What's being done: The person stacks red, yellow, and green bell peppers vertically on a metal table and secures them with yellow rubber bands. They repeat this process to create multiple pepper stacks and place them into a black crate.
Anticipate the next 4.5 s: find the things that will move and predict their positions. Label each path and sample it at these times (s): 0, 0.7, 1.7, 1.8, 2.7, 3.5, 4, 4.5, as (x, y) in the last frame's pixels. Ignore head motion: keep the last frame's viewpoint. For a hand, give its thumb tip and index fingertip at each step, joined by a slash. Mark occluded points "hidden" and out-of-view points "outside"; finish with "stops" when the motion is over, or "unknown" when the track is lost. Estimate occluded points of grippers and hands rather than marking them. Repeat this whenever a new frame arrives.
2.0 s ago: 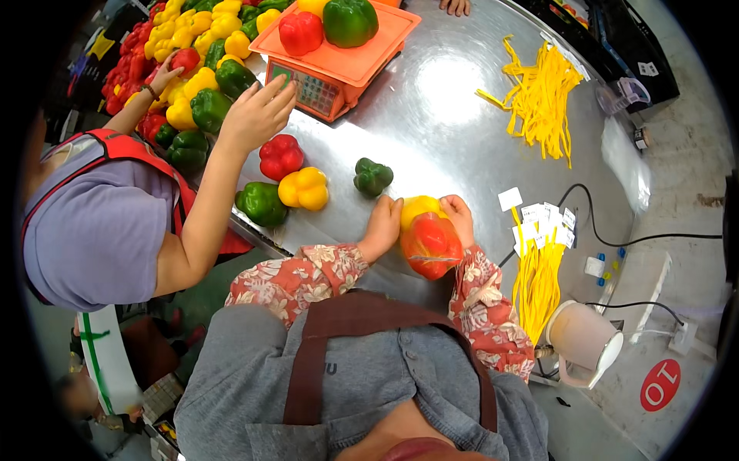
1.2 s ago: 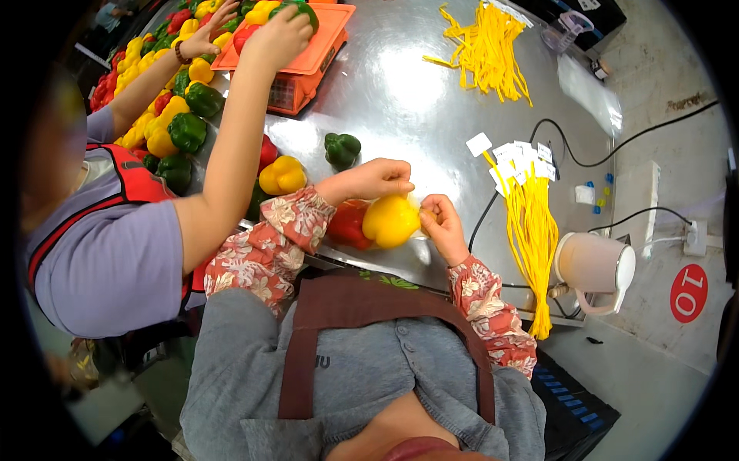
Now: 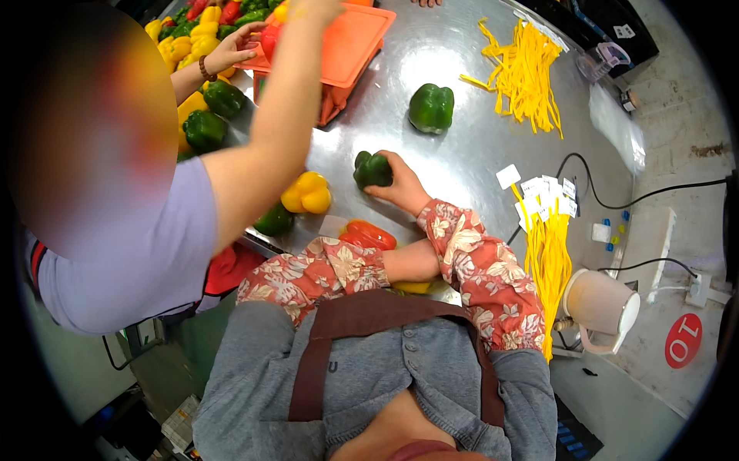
red bell pepper: (367, 237) (369, 235) (357, 246) (360, 246) (361, 250) (354, 247) (346, 242) (394, 335)
yellow bell pepper: (413, 285) (405, 288) hidden hidden (392, 262) (395, 258) (382, 269) (399, 323)
narrow green bell pepper: (372, 171) (457, 298) (462, 306) (457, 307) (459, 303) (451, 287) (424, 310) (447, 387)
yellow mesh bag with white tag: (381, 242) (384, 241) (371, 251) (375, 252) (391, 263) (395, 258) (382, 269) (402, 301)
left hand: (453, 271)/(470, 252) (432, 291)/(432, 287) (422, 296)/(426, 290) (420, 298)/(422, 293) (442, 290)/(447, 283) (429, 290)/(429, 274) (416, 320)/(402, 313) (361, 240)/(346, 234)
right hand: (369, 188)/(380, 149) (455, 303)/(458, 271) (463, 274)/(439, 273) (455, 277)/(434, 278) (451, 271)/(432, 273) (444, 261)/(440, 265) (433, 305)/(434, 306) (471, 256)/(471, 251)

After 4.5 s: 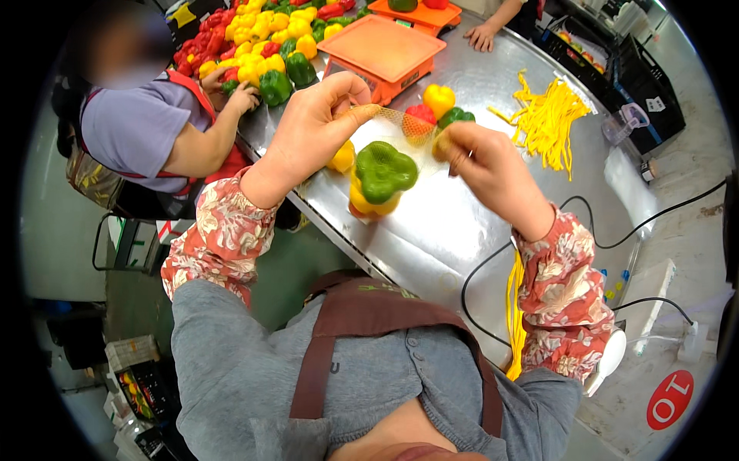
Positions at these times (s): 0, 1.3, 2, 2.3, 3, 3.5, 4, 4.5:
red bell pepper: (364, 212) (393, 221) (419, 271) (421, 270) (423, 244) (411, 240) (401, 254) (401, 234)
yellow bell pepper: (372, 201) (408, 189) (421, 231) (424, 227) (435, 212) (425, 213) (419, 237) (413, 230)
narrow green bell pepper: (386, 171) (431, 154) (424, 185) (425, 184) (443, 179) (446, 181) (444, 209) (441, 211)
yellow mesh bag with white tag: (381, 179) (411, 185) (422, 221) (424, 221) (436, 205) (434, 202) (433, 220) (430, 219)
left hand: (369, 114)/(361, 108) (452, 120)/(461, 128) (440, 147)/(444, 165) (440, 143)/(440, 158) (474, 125)/(495, 143) (470, 124)/(502, 145) (467, 148)/(481, 170) (468, 157)/(452, 157)
right hand: (444, 154)/(447, 157) (454, 103)/(458, 83) (422, 214)/(419, 205) (431, 208)/(430, 202) (458, 162)/(470, 151) (480, 180)/(490, 167) (491, 214)/(497, 192) (478, 244)/(475, 233)

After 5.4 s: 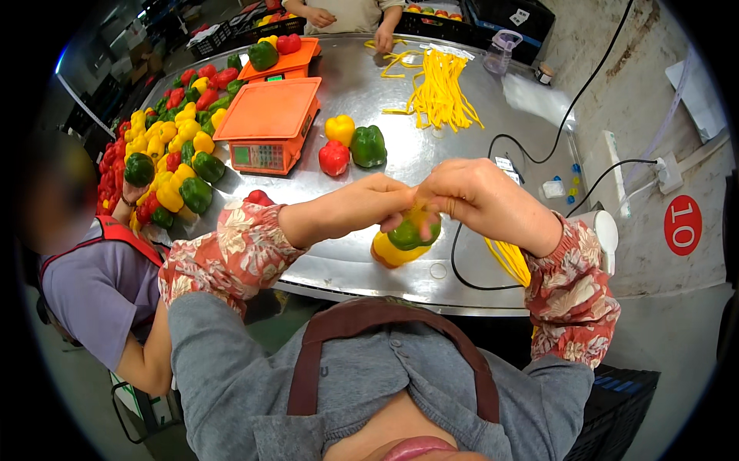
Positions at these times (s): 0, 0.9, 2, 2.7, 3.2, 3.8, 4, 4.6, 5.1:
yellow bell pepper: (394, 248) (408, 273) (389, 270) (389, 270) (389, 266) (394, 264) (408, 264) (420, 263) (423, 265)
narrow green bell pepper: (413, 229) (408, 253) (393, 246) (390, 244) (394, 237) (406, 240) (413, 239) (414, 230) (416, 241)
yellow mesh bag with white tag: (404, 236) (407, 258) (391, 254) (390, 254) (392, 250) (401, 251) (411, 251) (418, 243) (418, 249)
left hand: (422, 195)/(420, 226) (402, 206)/(398, 226) (386, 196)/(386, 221) (389, 193)/(399, 213) (379, 201)/(384, 216) (391, 213)/(391, 231) (399, 240)/(404, 227) (403, 241)/(389, 221) (398, 229)/(406, 221)
right hand: (436, 207)/(436, 204) (404, 229)/(406, 225) (397, 212)/(402, 205) (395, 235)/(395, 213) (427, 233)/(432, 231) (448, 225)/(444, 229) (447, 217)/(440, 220) (434, 243)/(436, 241) (420, 212)/(419, 212)

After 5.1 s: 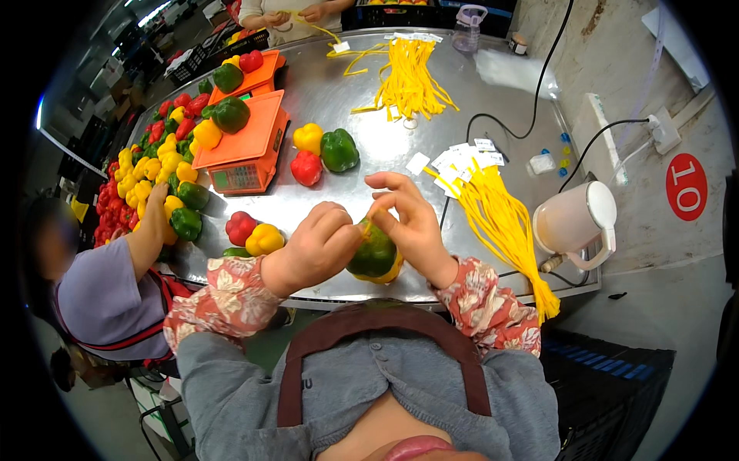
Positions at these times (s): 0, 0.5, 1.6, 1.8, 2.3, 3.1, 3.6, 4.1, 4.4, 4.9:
red bell pepper: hidden hidden (381, 258) (383, 252) (415, 268) (412, 428) (393, 423) (411, 398) hidden hidden
yellow bell pepper: (382, 274) (372, 272) (382, 240) (379, 215) (430, 224) (421, 448) (417, 436) (419, 411) (423, 401) hidden
narrow green bell pepper: (372, 250) (374, 251) (385, 200) (376, 167) (448, 163) outside (436, 445) (424, 430) (424, 419) hidden
yellow mesh bag with white tag: (375, 258) (373, 262) (383, 228) (379, 212) (433, 218) (419, 448) (417, 436) (419, 411) (423, 401) hidden
left hand: (355, 239)/(358, 232) (375, 230)/(371, 238) (382, 233)/(381, 182) (376, 182)/(385, 176) (421, 188)/(439, 186) (451, 256)/(457, 262) (412, 226)/(418, 230) (416, 257)/(420, 261) (403, 249)/(407, 253) (421, 211)/(426, 211)
right hand: (371, 221)/(370, 220) (375, 237)/(389, 230) (422, 171)/(418, 179) (413, 196)/(410, 183) (407, 256)/(464, 218) (426, 444)/(429, 449) (414, 425)/(414, 427) (432, 389)/(427, 390) (437, 381)/(432, 383) (456, 204)/(457, 204)

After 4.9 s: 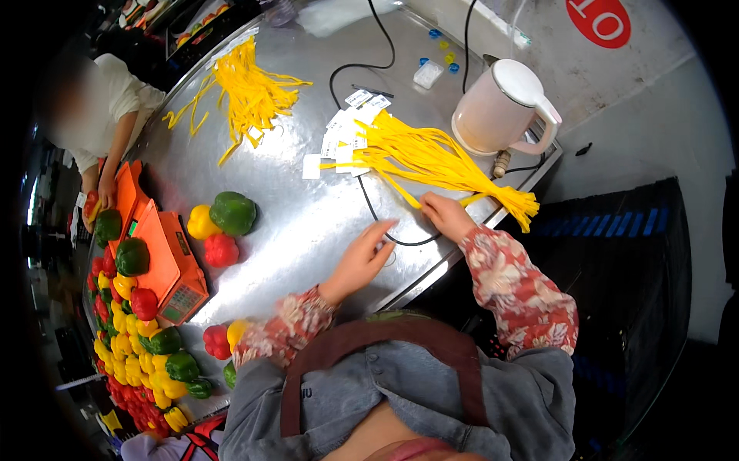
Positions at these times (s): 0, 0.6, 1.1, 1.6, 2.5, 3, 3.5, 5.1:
yellow mesh bag with white tag: (401, 190) (368, 254) (347, 316) (321, 323) (297, 309) (296, 282) (310, 278) (243, 239)
red bell pepper: (222, 250) (222, 250) (222, 250) (222, 250) (222, 250) (222, 250) (222, 250) (243, 240)
left hand: (394, 244)/(399, 238) (333, 271)/(326, 257) (342, 291)/(341, 285) (298, 301)/(301, 302) (234, 289)/(246, 281) (255, 279)/(268, 274) (270, 283)/(286, 280) (224, 248)/(225, 246)
right hand: (426, 207)/(426, 206) (433, 209)/(430, 209) (345, 276)/(351, 287) (322, 300)/(322, 301) (317, 289)/(317, 294) (313, 263)/(312, 269) (318, 248)/(314, 257) (237, 219)/(242, 227)

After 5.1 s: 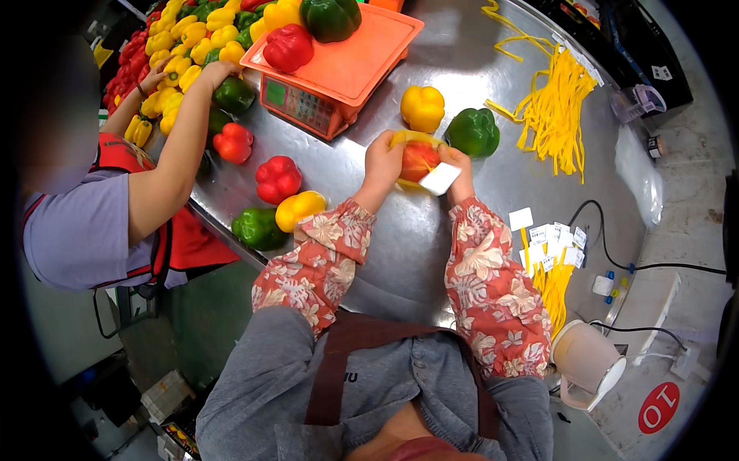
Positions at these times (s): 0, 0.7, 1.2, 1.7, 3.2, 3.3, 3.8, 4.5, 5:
yellow mesh bag with white tag: (417, 160) (428, 104) (472, 83) (486, 119) (495, 301) (501, 335) (475, 385) (457, 401) (459, 391)
red bell pepper: (418, 161) (432, 95) (491, 74) (502, 102) hidden hidden hidden hidden hidden
yellow bell pepper: (423, 108) (425, 124) (457, 93) (476, 126) (472, 327) (469, 346) (446, 376) (415, 411) hidden
large green bell pepper: (472, 133) (472, 133) (472, 133) (470, 148) (504, 281) (513, 313) (474, 380) (453, 399) (452, 389)
left hand: (400, 141)/(400, 140) (394, 93)/(400, 95) (433, 74)/(443, 75) (454, 108)/(457, 112) (486, 275)/(472, 262) (476, 331)/(472, 320) (416, 381)/(418, 383) (468, 394)/(459, 380) (450, 345)/(455, 329)
right hand: (437, 144)/(428, 152) (437, 84)/(438, 88) (481, 76)/(466, 59) (510, 111)/(501, 109) (535, 321)/(539, 319) (545, 352)/(547, 351) (524, 385)/(530, 381) (506, 417)/(511, 412) (513, 424)/(517, 421)

